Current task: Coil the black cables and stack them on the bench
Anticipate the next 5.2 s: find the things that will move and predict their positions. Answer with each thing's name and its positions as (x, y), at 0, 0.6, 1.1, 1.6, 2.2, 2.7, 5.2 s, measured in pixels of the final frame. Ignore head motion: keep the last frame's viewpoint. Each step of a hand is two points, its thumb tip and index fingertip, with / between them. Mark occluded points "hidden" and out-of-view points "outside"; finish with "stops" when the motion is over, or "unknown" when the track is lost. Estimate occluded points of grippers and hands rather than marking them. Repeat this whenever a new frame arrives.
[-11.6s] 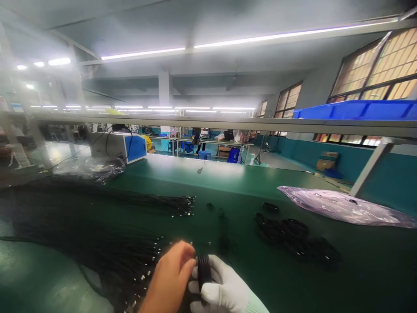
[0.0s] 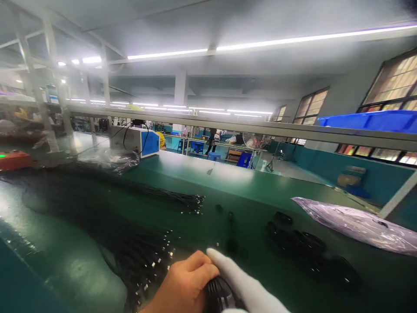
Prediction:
black cable: (220, 294) (212, 287) (207, 290) (208, 287) (203, 293) (206, 289) (235, 262)
left hand: (202, 279)/(221, 283) (199, 268)/(205, 259) (201, 276)/(200, 275) outside/(201, 310) (188, 280)/(210, 279) (194, 279)/(206, 265) unknown
right hand: (221, 299)/(215, 251) (210, 289)/(192, 281) (196, 303)/(187, 294) (205, 271)/(199, 285) outside/(188, 306) (199, 294)/(191, 283) (228, 286)/(218, 251)

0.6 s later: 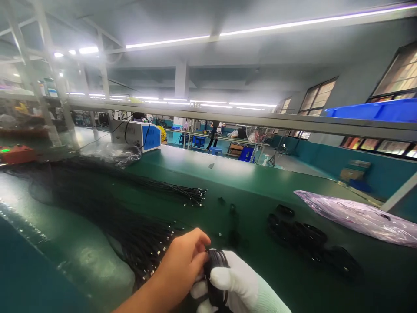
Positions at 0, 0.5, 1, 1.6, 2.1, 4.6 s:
black cable: (217, 275) (212, 277) (213, 275) (208, 280) (211, 276) (239, 252)
left hand: (204, 257)/(210, 249) (206, 264)/(204, 264) (204, 299)/(206, 295) (193, 268)/(215, 267) (199, 267)/(210, 255) unknown
right hand: (215, 276)/(198, 269) (202, 289)/(193, 281) (210, 260)/(204, 272) (197, 299)/(193, 291) (205, 280)/(196, 271) (232, 274)/(223, 241)

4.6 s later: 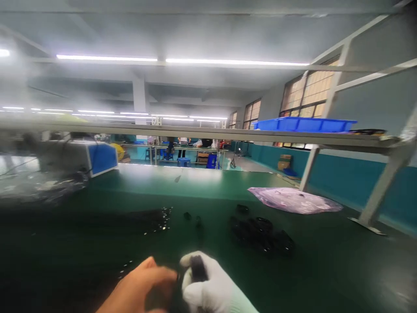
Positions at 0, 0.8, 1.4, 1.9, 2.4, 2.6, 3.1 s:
black cable: (195, 274) (198, 286) (182, 294) (178, 279) (172, 296) (170, 295) (170, 293)
right hand: (187, 306)/(179, 268) outside/(182, 282) (187, 261)/(167, 286) (176, 286)/(169, 268) outside/(158, 293) outside/(160, 289) (171, 308)/(160, 285)

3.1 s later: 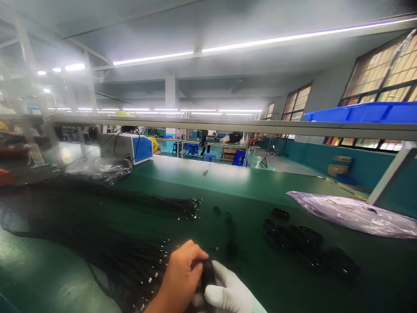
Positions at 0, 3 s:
left hand: (195, 267)/(207, 263) (233, 269)/(235, 280)
right hand: (212, 292)/(198, 268) (227, 277)/(212, 297)

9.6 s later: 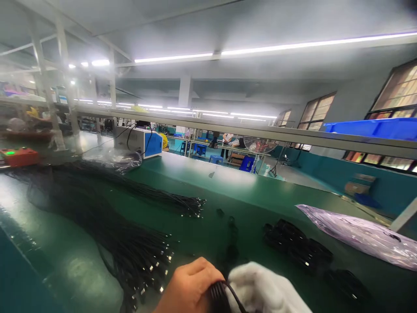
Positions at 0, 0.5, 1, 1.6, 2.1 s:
black cable: (220, 296) (214, 296) (213, 304) stops
left hand: (212, 286)/(228, 293) (204, 283)/(218, 292) (204, 286)/(208, 276) (198, 280)/(206, 270) (198, 277)/(203, 280)

